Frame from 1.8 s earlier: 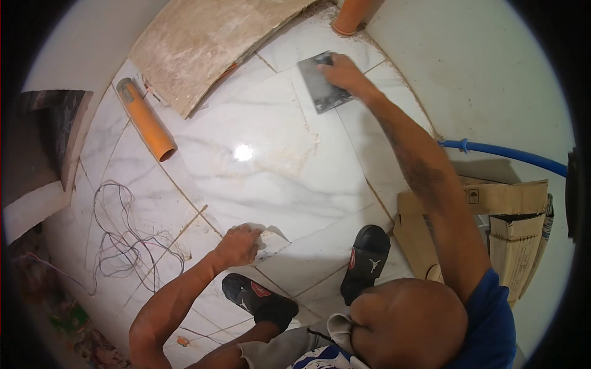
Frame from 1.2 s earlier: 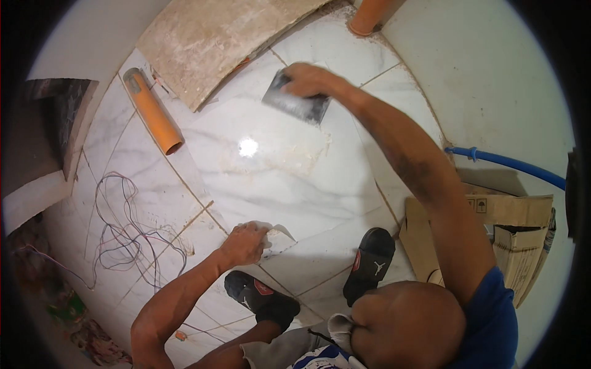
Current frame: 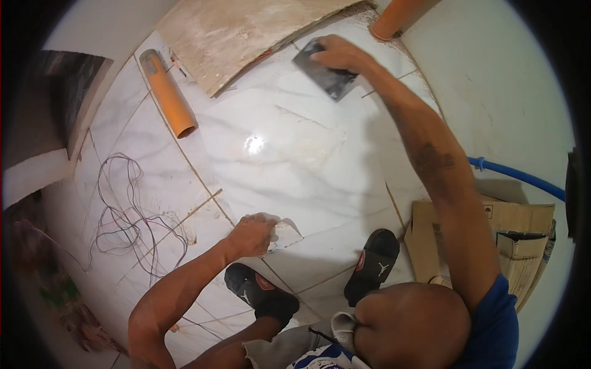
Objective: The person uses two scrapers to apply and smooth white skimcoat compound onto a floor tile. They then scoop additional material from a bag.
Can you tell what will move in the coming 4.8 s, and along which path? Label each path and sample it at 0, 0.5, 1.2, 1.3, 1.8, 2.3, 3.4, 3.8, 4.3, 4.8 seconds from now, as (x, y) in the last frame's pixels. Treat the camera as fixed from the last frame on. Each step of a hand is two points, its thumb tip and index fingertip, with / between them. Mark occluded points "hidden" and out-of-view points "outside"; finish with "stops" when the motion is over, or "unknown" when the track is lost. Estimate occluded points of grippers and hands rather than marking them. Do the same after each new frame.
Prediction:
dark metal scraper: (326, 69) (317, 62) (330, 107) (312, 124) (328, 150) (349, 156) (326, 69) (252, 96) (235, 85) (215, 112)
right hand: (312, 56)/(315, 50) (302, 54)/(299, 47) (319, 97)/(323, 87) (302, 111)/(307, 100) (326, 136)/(332, 129) (350, 139)/(358, 136) (315, 57)/(316, 50) (241, 85)/(239, 80) (224, 79)/(224, 76) (205, 104)/(200, 103)

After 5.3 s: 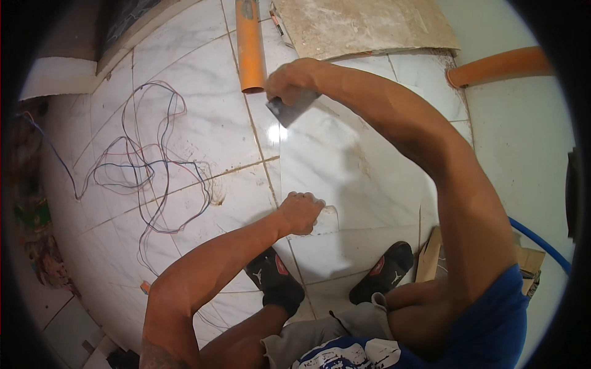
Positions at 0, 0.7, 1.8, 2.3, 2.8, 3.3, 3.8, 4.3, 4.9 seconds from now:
dark metal scraper: (293, 102) (307, 93) (330, 92) (326, 108) (322, 90) (339, 110) (348, 89) (322, 120) (315, 105)
right hand: (288, 93)/(277, 97) (303, 88)/(293, 87) (323, 87)/(312, 80) (320, 104)/(306, 97) (316, 86)/(304, 78) (332, 103)/(317, 95) (341, 90)/(331, 84) (317, 112)/(302, 108) (312, 104)/(298, 100)

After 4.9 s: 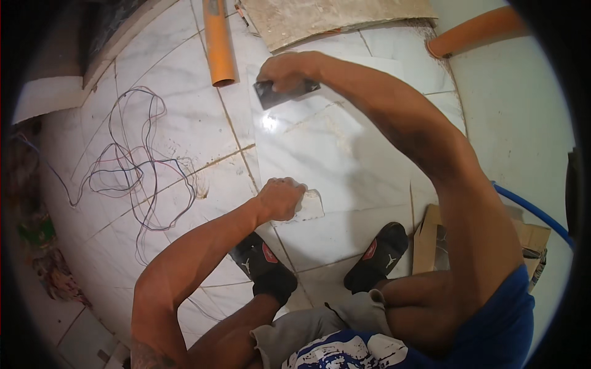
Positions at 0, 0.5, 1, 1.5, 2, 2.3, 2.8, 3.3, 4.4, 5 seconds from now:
dark metal scraper: (286, 90) (300, 100) (342, 104) (342, 124) (402, 154) (378, 166) (333, 139) (290, 182) (476, 90) (432, 119)
white compound-coated scraper: (307, 206) (307, 205) (307, 206) (302, 206) (295, 206) (303, 206) (272, 214) (226, 201) (233, 200) (237, 206)
left hand: (291, 204)/(302, 186) (290, 203)/(301, 186) (290, 202)/(301, 187) (284, 202)/(296, 186) (282, 203)/(292, 187) (290, 203)/(298, 187) (261, 216)/(265, 197) (217, 196)/(221, 182) (226, 196)/(227, 184) (230, 203)/(233, 190)
right hand: (282, 89)/(269, 87) (290, 96)/(278, 92) (338, 95)/(334, 82) (338, 115)/(338, 105) (404, 143)/(405, 137) (383, 155)/(390, 149) (334, 126)/(338, 125) (269, 196)/(271, 187) (480, 90)/(479, 84) (433, 121)/(435, 112)

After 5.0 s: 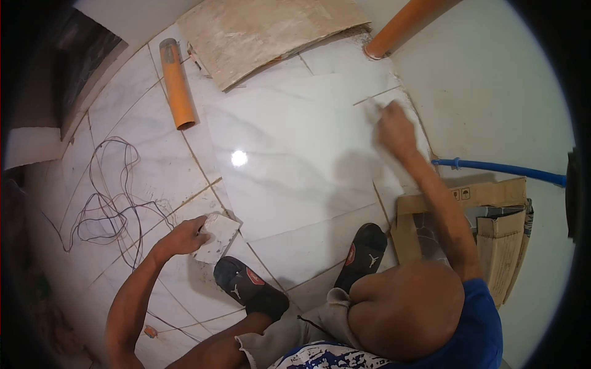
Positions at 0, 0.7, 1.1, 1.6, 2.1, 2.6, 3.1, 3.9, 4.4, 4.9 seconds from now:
dark metal scraper: (380, 118) (362, 85) (265, 212) (327, 122) (352, 82) (313, 103) (264, 185) (242, 141) (307, 209) (385, 77)
white compound-coated scraper: (216, 237) (210, 243) (213, 227) (201, 240) (205, 235) (204, 232) (202, 228) (199, 221) (196, 215) (197, 216)
left hand: (209, 235)/(211, 223) (203, 240)/(202, 229) (210, 223)/(213, 212) (196, 234)/(197, 224) (197, 231)/(198, 221) (196, 228)/(197, 219) (196, 223)/(197, 214) (192, 220)/(190, 213) (189, 207)/(185, 197) (185, 207)/(182, 197)
right hand: (381, 120)/(382, 111) (363, 73)/(367, 72) (255, 218)/(254, 211) (330, 128)/(329, 121) (359, 87)/(359, 81) (309, 105)/(309, 97) (258, 200)/(256, 190) (233, 148)/(231, 140) (301, 219)/(295, 202) (388, 81)/(386, 71)

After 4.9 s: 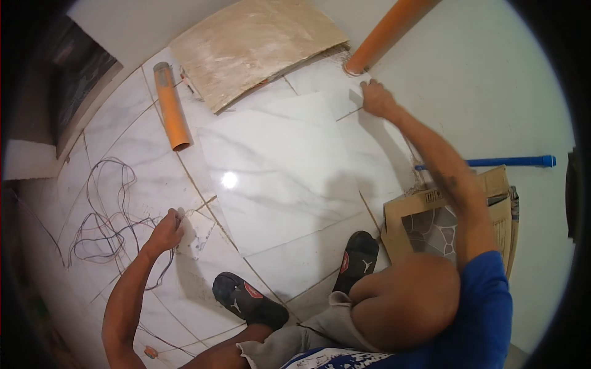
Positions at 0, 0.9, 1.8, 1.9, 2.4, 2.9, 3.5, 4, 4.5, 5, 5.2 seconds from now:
dark metal scraper: (366, 92) (337, 98) (314, 79) (316, 71) (311, 31) (311, 27) (255, 39) (161, 114) (164, 140) (176, 151) (180, 154)
tan plywood board: (254, 48) (254, 48) (260, 40) (264, 39) (257, 38) (258, 33) (200, 45) (125, 124) (129, 135) (135, 133) (139, 130)
left hand: (182, 226)/(178, 216) (199, 109)/(196, 117) (209, 91)/(212, 105) (211, 86)/(214, 101) (192, 68)/(200, 78) (195, 66)/(200, 84) (131, 111)/(135, 128) (102, 200)/(110, 211) (110, 213)/(119, 222) (121, 214)/(125, 222) (123, 214)/(127, 221)
right hand: (369, 96)/(367, 86) (337, 89)/(340, 92) (324, 70)/(316, 72) (325, 62)/(318, 62) (323, 18)/(317, 19) (322, 14)/(323, 17) (265, 26)/(269, 32) (165, 100)/(178, 113) (166, 135)/(170, 139) (177, 140)/(182, 148) (181, 142)/(187, 149)

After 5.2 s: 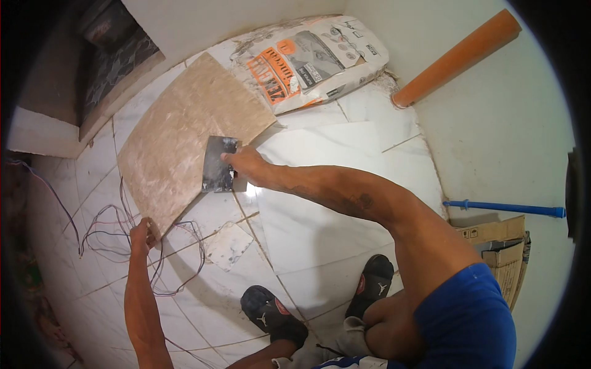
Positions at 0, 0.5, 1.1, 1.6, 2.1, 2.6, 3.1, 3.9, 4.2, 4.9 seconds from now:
dark metal scraper: (221, 164) (308, 155) (377, 161) (376, 163) (383, 139) (349, 115) (310, 130) (406, 115) (412, 122) (364, 141)
white marbled floor tile: (324, 192) (324, 192) (324, 192) (326, 190) (346, 167) stops
left hand: (147, 214)/(149, 221) (146, 210)/(145, 220) (256, 227)/(249, 222) (269, 222)/(264, 222) (287, 203)/(280, 212) (279, 194)/(263, 189) (291, 116)/(289, 124) (301, 80)/(301, 69) (293, 80)/(290, 69) (299, 85)/(297, 65)
right hand: (224, 152)/(228, 160) (315, 146)/(311, 148) (383, 155)/(381, 157) (382, 157)/(381, 161) (389, 133)/(390, 137) (358, 110)/(354, 112) (322, 123)/(310, 125) (419, 113)/(417, 115) (422, 123)/(422, 126) (373, 139)/(374, 139)

